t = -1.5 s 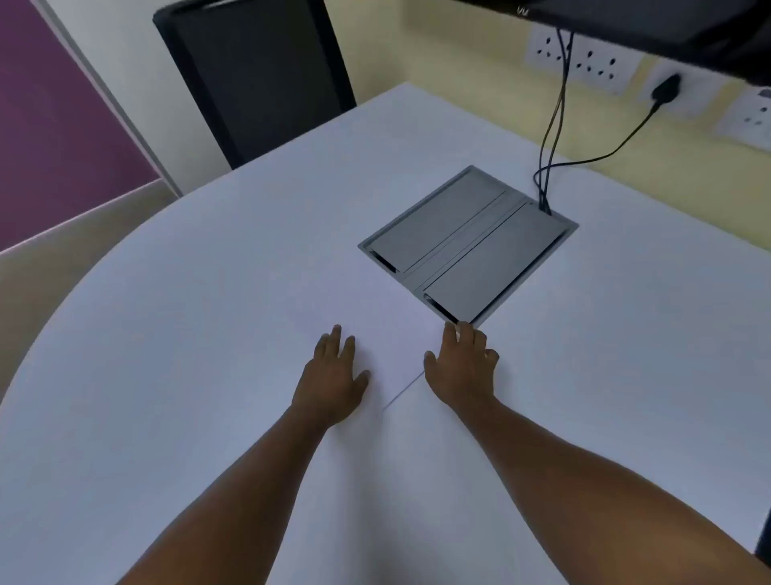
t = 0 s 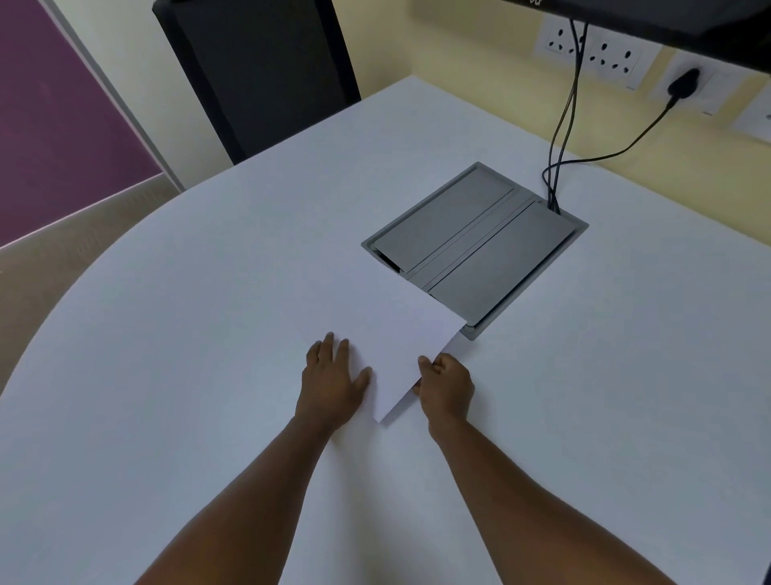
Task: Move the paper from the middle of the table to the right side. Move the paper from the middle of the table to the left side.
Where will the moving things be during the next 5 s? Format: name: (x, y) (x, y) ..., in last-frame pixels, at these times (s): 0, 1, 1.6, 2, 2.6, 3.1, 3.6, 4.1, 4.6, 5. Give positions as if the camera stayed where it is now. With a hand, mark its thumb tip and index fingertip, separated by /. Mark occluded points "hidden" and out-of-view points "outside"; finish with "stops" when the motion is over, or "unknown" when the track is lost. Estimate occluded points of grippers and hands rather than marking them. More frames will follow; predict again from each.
white paper sheet: (377, 329) (381, 334) (515, 308) (609, 337) (679, 381) (667, 383) (654, 390) (668, 366) stops
left hand: (367, 367)/(343, 339) (357, 385)/(334, 348) (390, 276)/(386, 281) (485, 284)/(492, 291) (567, 320)/(566, 321) (563, 327)/(556, 324) (555, 331)/(547, 325) (512, 326)/(505, 323) (405, 353)/(389, 337) (367, 389)/(342, 358)
right hand: (423, 359)/(428, 381) (463, 359)/(462, 361) (617, 355)/(611, 352) (714, 392)/(711, 385) outside (755, 428)/(756, 435) (743, 429)/(762, 437) (687, 385)/(704, 382) (495, 350)/(505, 334) (424, 363)/(449, 335)

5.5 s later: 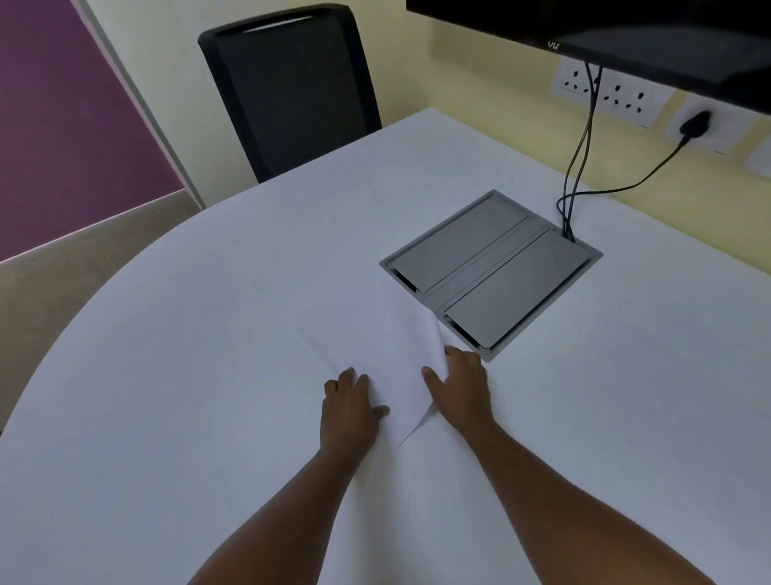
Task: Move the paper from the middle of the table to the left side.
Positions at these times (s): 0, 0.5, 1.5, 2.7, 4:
white paper sheet: (376, 352) (385, 352) (219, 388) (119, 514) (154, 500)
left hand: (384, 404)/(364, 378) (380, 399)/(363, 373) (79, 409)/(91, 418) outside (129, 476)/(129, 482)
right hand: (424, 369)/(445, 351) (430, 389)/(430, 400) (309, 379)/(297, 384) (228, 438)/(228, 432) (327, 377)/(325, 369)

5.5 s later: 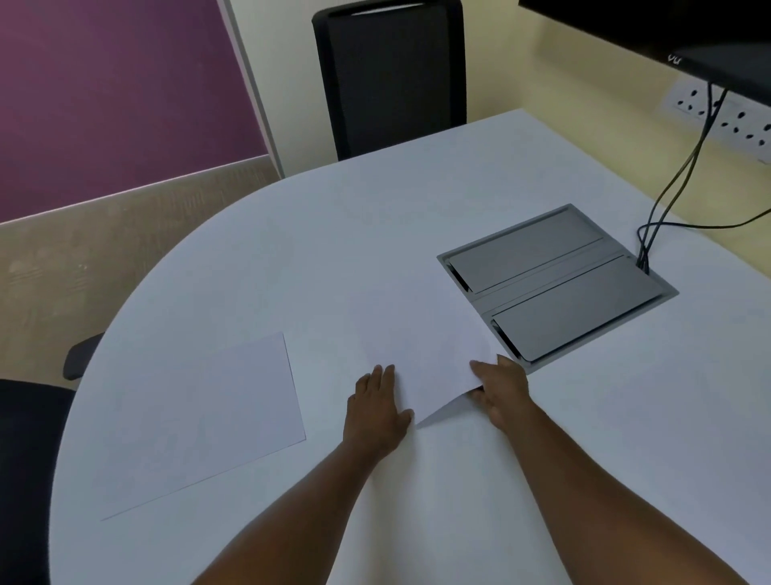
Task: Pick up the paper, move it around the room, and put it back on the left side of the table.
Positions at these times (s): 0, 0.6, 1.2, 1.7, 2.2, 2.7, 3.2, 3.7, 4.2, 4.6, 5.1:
white paper sheet: (431, 344) (396, 300) (234, 224) outside hidden outside outside outside outside outside outside
left hand: (410, 407)/(387, 363) (356, 344)/(358, 360) (78, 339)/(101, 326) unknown
right hand: (469, 365)/(470, 357) (462, 336)/(463, 320) (324, 276)/(324, 265) outside unknown

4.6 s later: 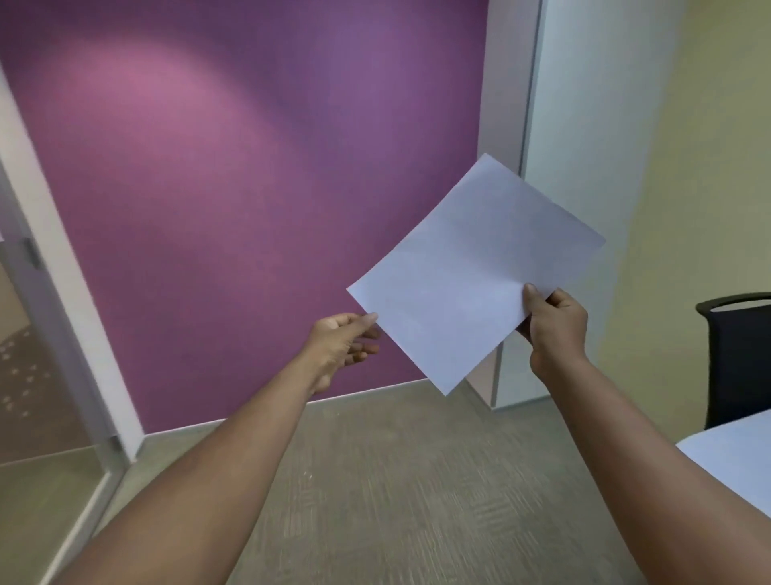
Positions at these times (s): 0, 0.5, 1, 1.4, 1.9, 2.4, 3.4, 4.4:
white paper sheet: (472, 271) (513, 251) (573, 252) (644, 245) (736, 263) outside outside outside
left hand: (376, 316)/(374, 325) (448, 277)/(448, 285) (513, 259)/(511, 265) (577, 250)/(580, 256) (666, 259)/(668, 267) (744, 294)/(743, 300) outside outside
right hand: (528, 286)/(522, 284) (562, 275)/(552, 278) (645, 276)/(636, 281) (714, 276)/(705, 285) outside outside outside outside

